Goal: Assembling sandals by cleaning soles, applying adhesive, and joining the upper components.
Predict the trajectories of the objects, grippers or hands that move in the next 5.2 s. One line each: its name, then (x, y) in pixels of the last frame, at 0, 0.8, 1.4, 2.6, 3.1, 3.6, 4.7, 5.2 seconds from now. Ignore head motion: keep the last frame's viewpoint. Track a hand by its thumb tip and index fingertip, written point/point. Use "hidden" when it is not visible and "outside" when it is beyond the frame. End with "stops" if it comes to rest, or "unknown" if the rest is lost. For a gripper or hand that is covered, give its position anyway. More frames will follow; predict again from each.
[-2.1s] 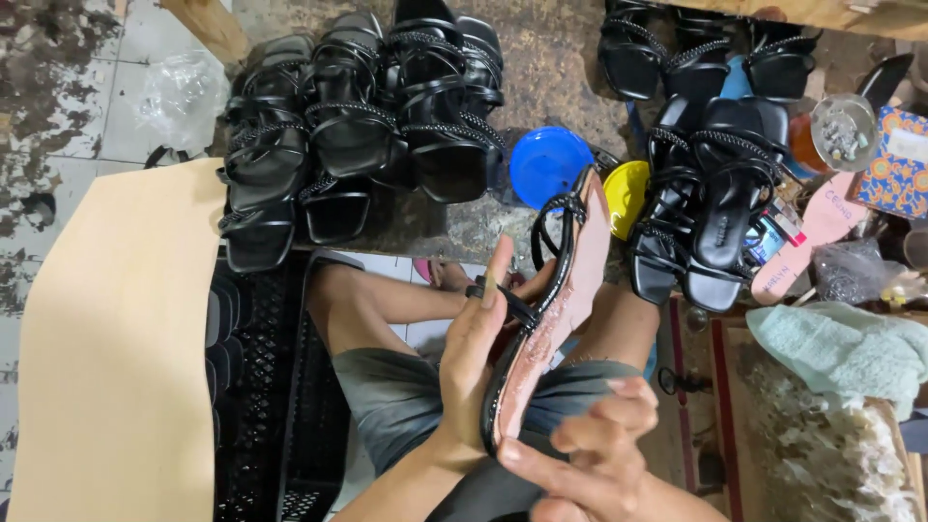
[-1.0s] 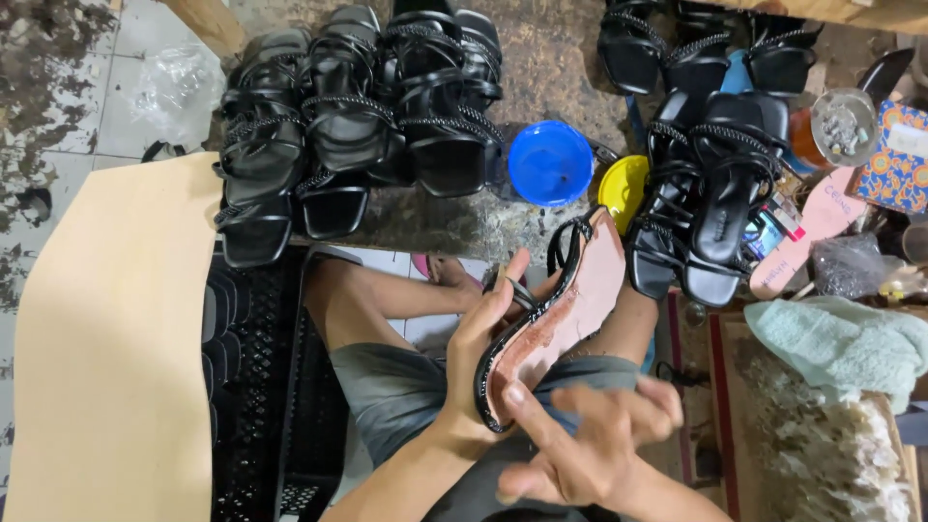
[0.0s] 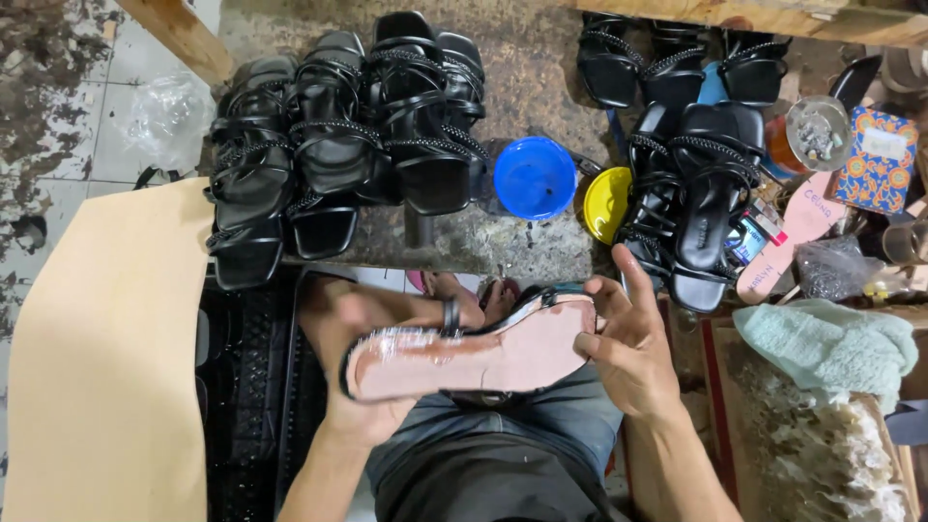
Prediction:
black strappy sandal with pink underside: (471, 357) (468, 348) (506, 384) (511, 408) (512, 409) (506, 414) (494, 428) (491, 421)
left hand: (359, 372)/(421, 322) (466, 358)/(417, 283) (524, 423)/(494, 343) (530, 430)/(521, 357) (531, 435)/(529, 360) (513, 448)/(530, 357) (509, 452)/(529, 328) (509, 440)/(535, 322)
right hand: (578, 339)/(615, 251) (535, 229)/(538, 221) (534, 454)/(511, 377) (569, 482)/(538, 402) (560, 481)/(545, 397) (549, 479)/(533, 402) (523, 483)/(514, 382) (518, 483)/(539, 369)

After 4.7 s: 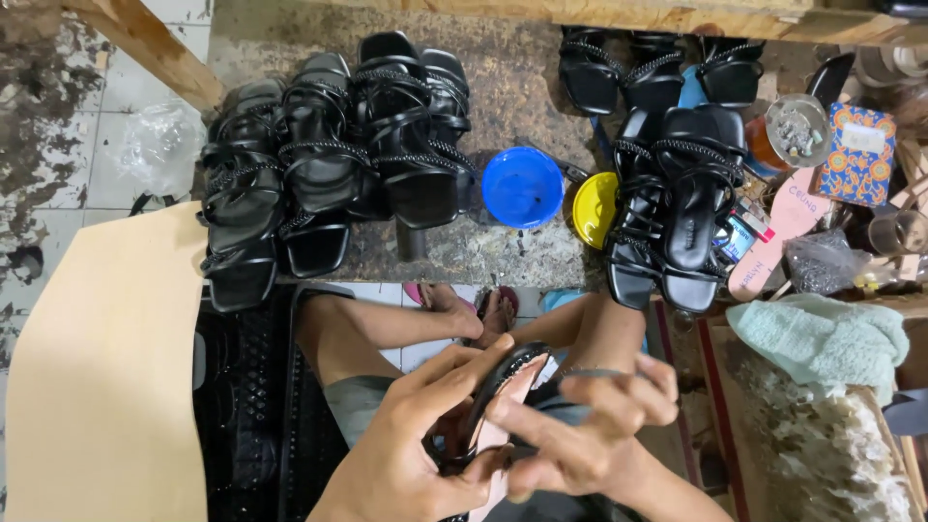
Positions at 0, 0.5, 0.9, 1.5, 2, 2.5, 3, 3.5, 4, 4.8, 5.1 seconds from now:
black strappy sandal with pink underside: (483, 435) (479, 428) (481, 425) (461, 428) (453, 405) (465, 410) (497, 435) (502, 439) (497, 432) (488, 425) (462, 404)
left hand: (499, 458)/(514, 335) (499, 446)/(519, 328) (498, 447)/(519, 326) (464, 404)/(486, 368) (430, 360)/(399, 399) (434, 382)/(405, 421) (471, 420)/(433, 456) (478, 426)/(435, 466) (475, 424)/(431, 464) (467, 408)/(439, 444) (429, 369)/(399, 408)
right hand: (513, 489)/(502, 388) (509, 489)/(525, 374) (507, 474)/(509, 385) (541, 348)/(557, 260) (503, 221)/(514, 187) (584, 345)/(554, 311) (546, 438)/(549, 354) (549, 439)/(561, 355) (533, 487)/(525, 428) (531, 457)/(520, 395) (511, 226)/(523, 200)

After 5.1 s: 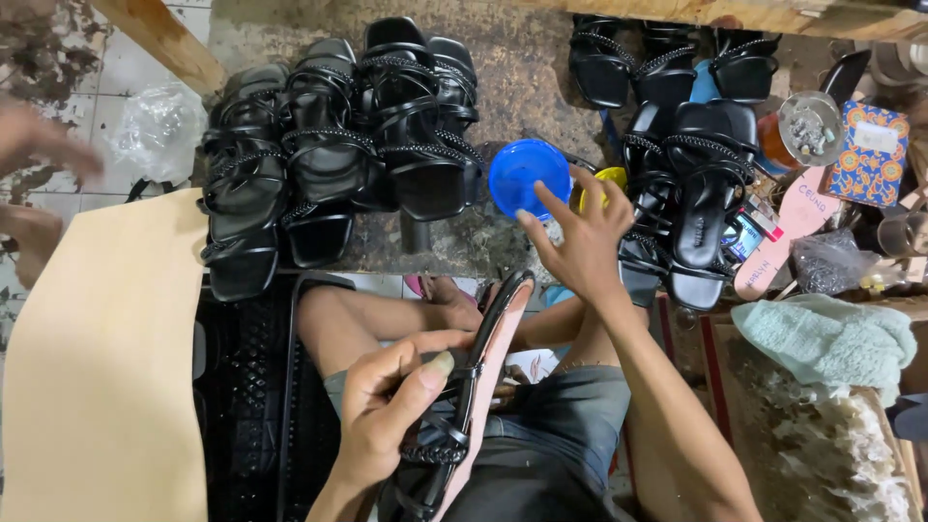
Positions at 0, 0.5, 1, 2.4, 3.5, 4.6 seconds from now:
black strappy sandal with pink underside: (471, 402) (465, 389) (507, 410) (486, 412) (526, 407) (448, 371)
left hand: (437, 365)/(407, 404) (434, 348)/(403, 390) (470, 391)/(447, 425) (450, 399)/(455, 399) (503, 475)/(471, 472) (418, 394)/(411, 411)
right hand: (520, 219)/(532, 193) (574, 275)/(548, 258) (565, 482)/(526, 415) (573, 325)/(609, 238) (556, 484)/(530, 417) (512, 215)/(526, 191)

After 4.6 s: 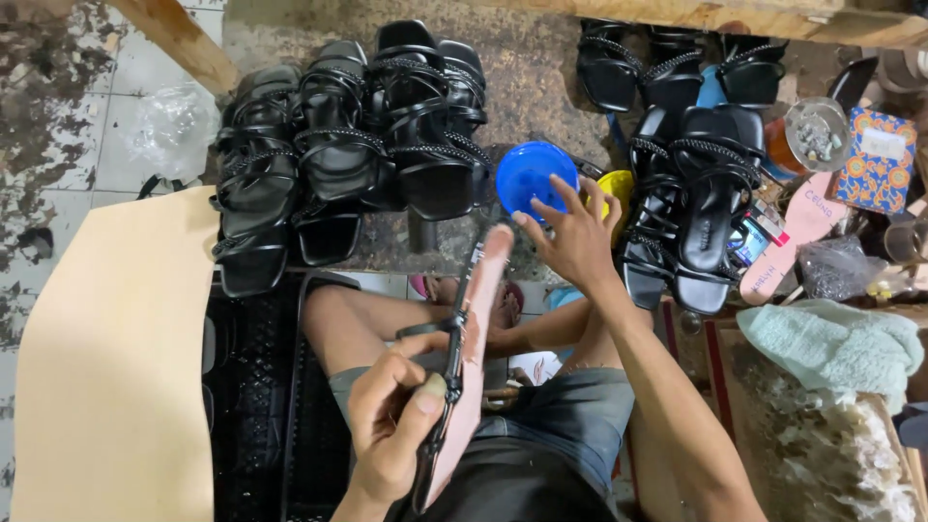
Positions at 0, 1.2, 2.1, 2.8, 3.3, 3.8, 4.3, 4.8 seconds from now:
black strappy sandal with pink underside: (461, 365) (535, 399) (545, 402) (540, 386) (482, 363) (502, 366) (534, 377) (531, 375)
left hand: (432, 387)/(424, 404) (499, 458)/(484, 468) (511, 446)/(488, 475) (507, 441)/(490, 458) (438, 394)/(443, 419) (461, 397)/(466, 419) (497, 429)/(488, 447) (500, 424)/(490, 448)
right hand: (522, 216)/(536, 192) (558, 513)/(540, 436) (646, 468)/(648, 461) (558, 500)/(539, 433) (524, 220)/(534, 190) (587, 399)/(547, 359) (564, 479)/(541, 406) (554, 491)/(530, 428)

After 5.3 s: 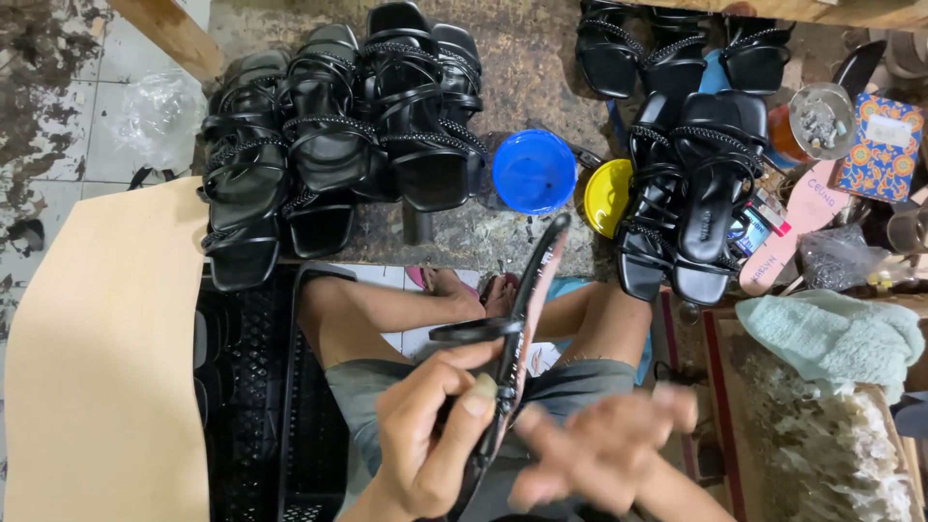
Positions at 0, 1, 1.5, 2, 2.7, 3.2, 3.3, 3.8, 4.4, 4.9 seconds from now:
black strappy sandal with pink underside: (512, 362) (515, 361) (522, 366) (525, 365) (524, 370) (517, 367) (518, 363) (500, 358) (470, 336) (484, 341)
left hand: (477, 390)/(480, 405) (467, 402)/(483, 412) (474, 415)/(484, 425) (480, 408)/(491, 422) (487, 397)/(494, 418) (481, 392)/(492, 411) (478, 387)/(491, 409) (463, 384)/(471, 410) (436, 377)/(431, 347) (455, 417)/(453, 371)
right hand: (545, 461)/(538, 404) (541, 484)/(516, 406) (541, 516)/(514, 444) (547, 502)/(537, 440) (539, 507)/(518, 437) (547, 494)/(513, 426) (559, 501)/(511, 441) (554, 443)/(531, 371) (519, 211)/(533, 185) (570, 411)/(535, 355)

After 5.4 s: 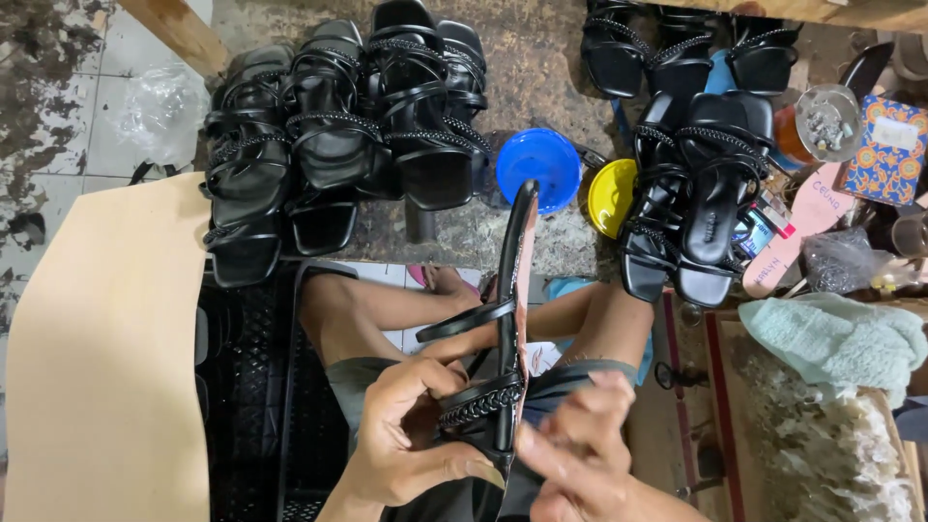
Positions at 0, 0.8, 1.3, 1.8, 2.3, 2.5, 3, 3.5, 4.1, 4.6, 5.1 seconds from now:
black strappy sandal with pink underside: (508, 352) (527, 363) (529, 366) (489, 355) (473, 334) (486, 335) (529, 359) (527, 365) (532, 366) (527, 363) (482, 341)
left hand: (482, 462)/(455, 422) (500, 468)/(479, 424) (498, 466)/(480, 426) (455, 424)/(450, 376) (448, 383)/(440, 353) (464, 386)/(454, 357) (502, 427)/(491, 386) (500, 432)/(483, 397) (510, 433)/(490, 399) (507, 412)/(487, 386) (446, 375)/(454, 339)
right hand: (552, 493)/(520, 425) (556, 502)/(533, 434) (557, 515)/(536, 456) (559, 368)/(549, 320) (543, 225)/(546, 211) (583, 335)/(551, 297) (549, 501)/(518, 426) (560, 505)/(527, 439) (567, 512)/(536, 442) (552, 511)/(523, 467) (544, 233)/(556, 198)

